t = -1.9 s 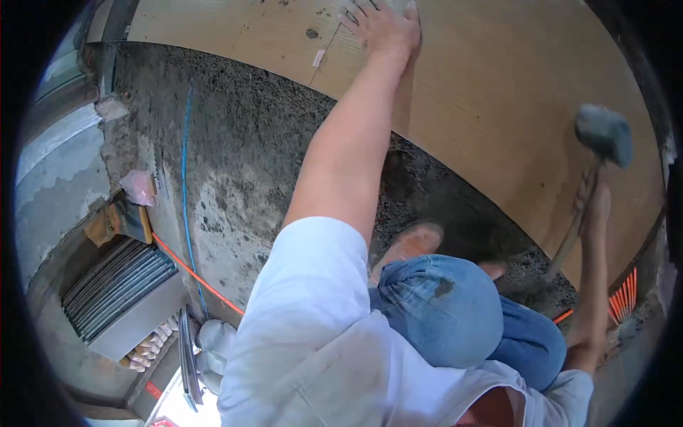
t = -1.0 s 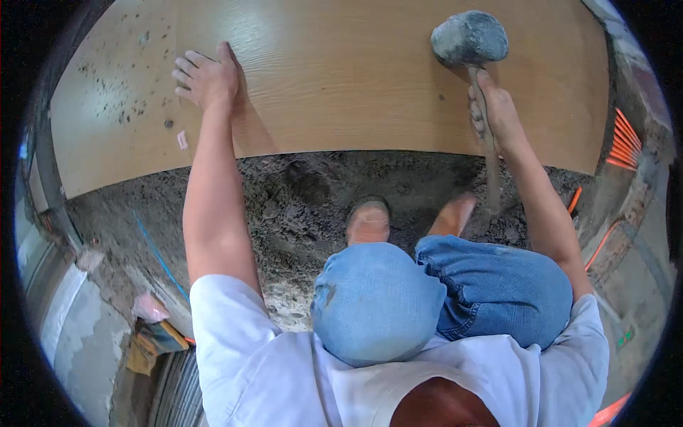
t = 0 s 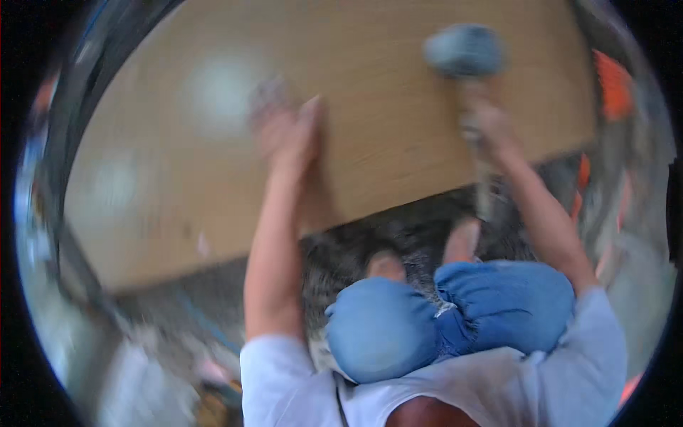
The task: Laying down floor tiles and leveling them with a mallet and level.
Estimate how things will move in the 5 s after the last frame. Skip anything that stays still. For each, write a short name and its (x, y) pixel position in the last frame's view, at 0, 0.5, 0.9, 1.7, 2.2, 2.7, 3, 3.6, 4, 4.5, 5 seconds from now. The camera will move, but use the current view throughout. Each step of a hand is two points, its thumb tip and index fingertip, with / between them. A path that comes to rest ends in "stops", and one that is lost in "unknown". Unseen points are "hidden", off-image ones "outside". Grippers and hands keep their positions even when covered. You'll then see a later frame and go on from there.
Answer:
rubber mallet with wooden handle: (466, 64) (468, 84) (513, 89) (561, 74) (558, 77) (557, 80) (561, 14) (576, 26) (586, 55) (575, 75) (575, 88)
left hand: (316, 102)/(275, 81) (288, 106)/(250, 88) (468, 31)/(476, 6) (504, 56)/(507, 26) (512, 63)/(524, 42) (521, 68)/(530, 49) (518, 69)/(528, 51) (514, 60)/(529, 46) (525, 60)/(536, 47) stops
right hand: (471, 97)/(464, 111) (484, 139)/(477, 172) (522, 146)/(503, 166) (564, 112)/(544, 125) (563, 93)/(547, 97) (566, 92)/(550, 93) (569, 29)/(553, 28) (581, 41)/(565, 37) (590, 72)/(574, 69) (580, 90)/(565, 87) (579, 100)/(564, 98)

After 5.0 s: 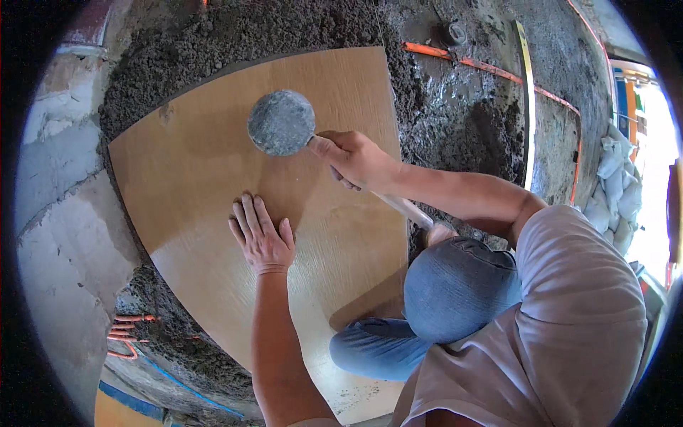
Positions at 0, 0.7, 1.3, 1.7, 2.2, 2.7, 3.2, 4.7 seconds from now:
rubber mallet with wooden handle: (291, 129) (187, 187) (150, 207) (151, 212) (280, 198) (329, 221) (299, 348) (301, 363)
left hand: (285, 218)/(256, 197) (292, 216)/(261, 195) (287, 223)/(270, 206) (286, 228)/(269, 209) (250, 212)/(215, 209) (342, 321)/(319, 333) (335, 373)/(340, 380) (272, 380)/(275, 389)
right hand: (315, 146)/(314, 153) (203, 193)/(215, 187) (167, 223)/(181, 213) (163, 218)/(180, 214) (302, 206)/(304, 198) (348, 220)/(362, 223) (312, 349)/(318, 333) (311, 367)/(311, 353)

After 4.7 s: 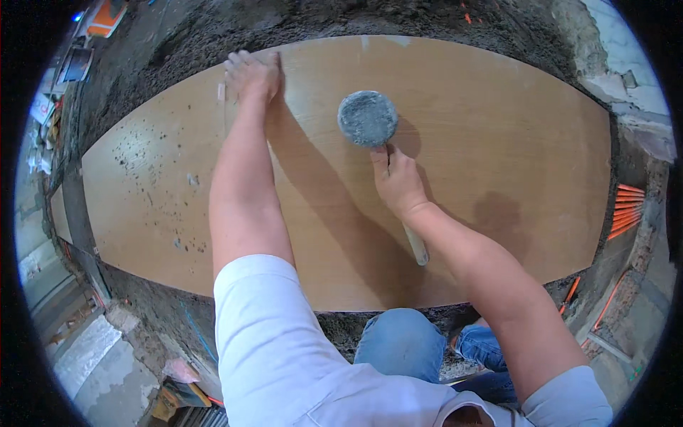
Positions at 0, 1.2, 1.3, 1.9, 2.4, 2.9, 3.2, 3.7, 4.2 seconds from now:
rubber mallet with wooden handle: (371, 128) (383, 109) (362, 132) (319, 196) (300, 186) (306, 100) (306, 90) (333, 141) (367, 194)
left hand: (275, 52)/(238, 49) (276, 204)/(244, 211) (270, 211)/(235, 221) (272, 206)/(241, 210) unknown
right hand: (374, 148)/(382, 153) (387, 121)/(392, 134) (368, 148)/(379, 158) (330, 214)/(346, 222) (313, 198)/(321, 208) (310, 109)/(315, 117) (305, 100)/(314, 107) (342, 156)/(344, 162) (382, 210)/(384, 212)

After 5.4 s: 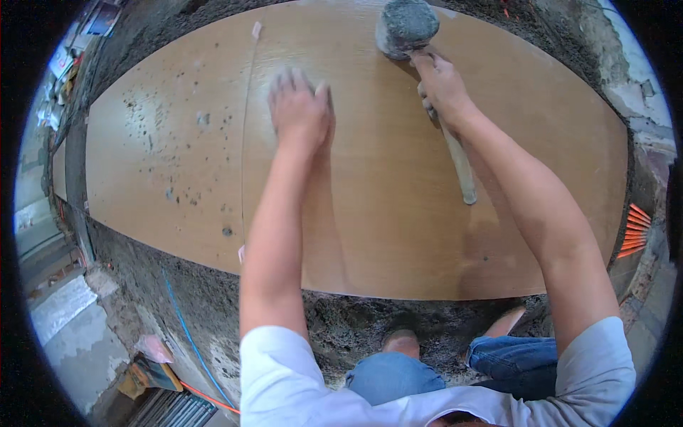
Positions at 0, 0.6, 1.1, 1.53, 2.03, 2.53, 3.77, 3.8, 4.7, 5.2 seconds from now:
rubber mallet with wooden handle: (410, 37) (405, 54) (407, 49) (424, 29) (482, 33) (457, 55) (573, 308) (572, 310) (554, 272) (598, 210)
left hand: (322, 87)/(291, 69) (315, 0)/outside (325, 108)/(279, 98) (286, 118)/(240, 135) unknown
right hand: (415, 55)/(413, 67) (415, 65)/(419, 81) (415, 62)/(421, 74) (429, 39)/(426, 56) (479, 60)/(474, 73) (465, 73)/(462, 92) (575, 318)/(561, 313) (574, 322)/(560, 316) (551, 294)/(530, 300) (603, 239)/(588, 235)

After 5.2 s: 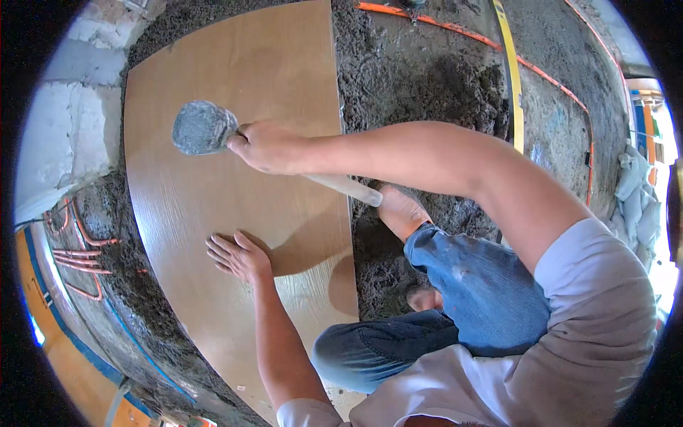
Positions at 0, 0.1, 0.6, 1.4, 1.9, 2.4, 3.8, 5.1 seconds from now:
rubber mallet with wooden handle: (215, 132) (219, 132) (224, 125) (179, 136) (185, 147) stops
long yellow spirit level: (516, 101) (516, 101) (516, 101) (516, 101) (516, 101) (515, 118) (274, 299) (310, 175)
left hand: (237, 232)/(211, 237) (237, 235)/(211, 240) (238, 234)/(212, 239) (201, 212)/(179, 220) (327, 275)/(297, 259) (334, 310)/(314, 305) (157, 339)/(158, 325) (400, 232)/(399, 214)
right hand: (231, 141)/(247, 149) (232, 139)/(251, 150) (240, 137)/(257, 153) (218, 145)/(233, 152) (531, 136)/(542, 142) (512, 152)/(512, 158) (448, 221)/(421, 207) (395, 181)/(373, 156)

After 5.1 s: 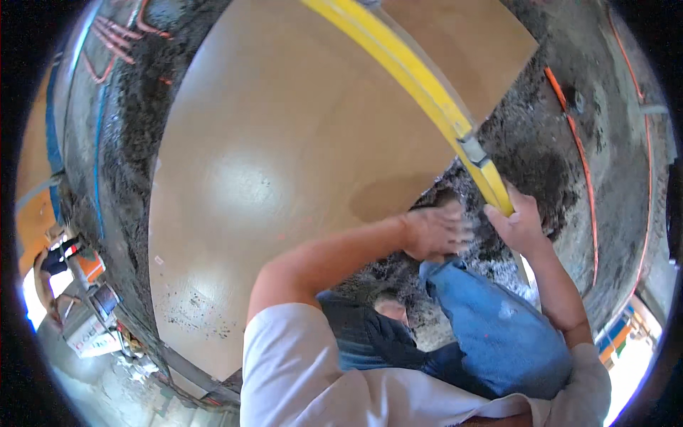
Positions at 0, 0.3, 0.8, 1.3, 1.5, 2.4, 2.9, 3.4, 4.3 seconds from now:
rubber mallet with wooden handle: (371, 3) (371, 3) (371, 3) (371, 3) (371, 3) (371, 3) (371, 3) (371, 3) outside
long yellow spirit level: (473, 149) (374, 120) (336, 103) (342, 105) (350, 107) (342, 111) (357, 115) (350, 112) (342, 137)
left hand: (433, 245)/(446, 231) (345, 158)/(328, 128) (291, 133)/(261, 121) (258, 45)/(229, 56) (262, 37)/(227, 51) (260, 64)/(229, 64) (276, 82)/(273, 56) (242, 37)/(222, 47) (249, 51)/(217, 51)
right hand: (479, 207)/(481, 175) (427, 173)/(424, 143) (389, 147)/(390, 126) (394, 156)/(397, 139) stops

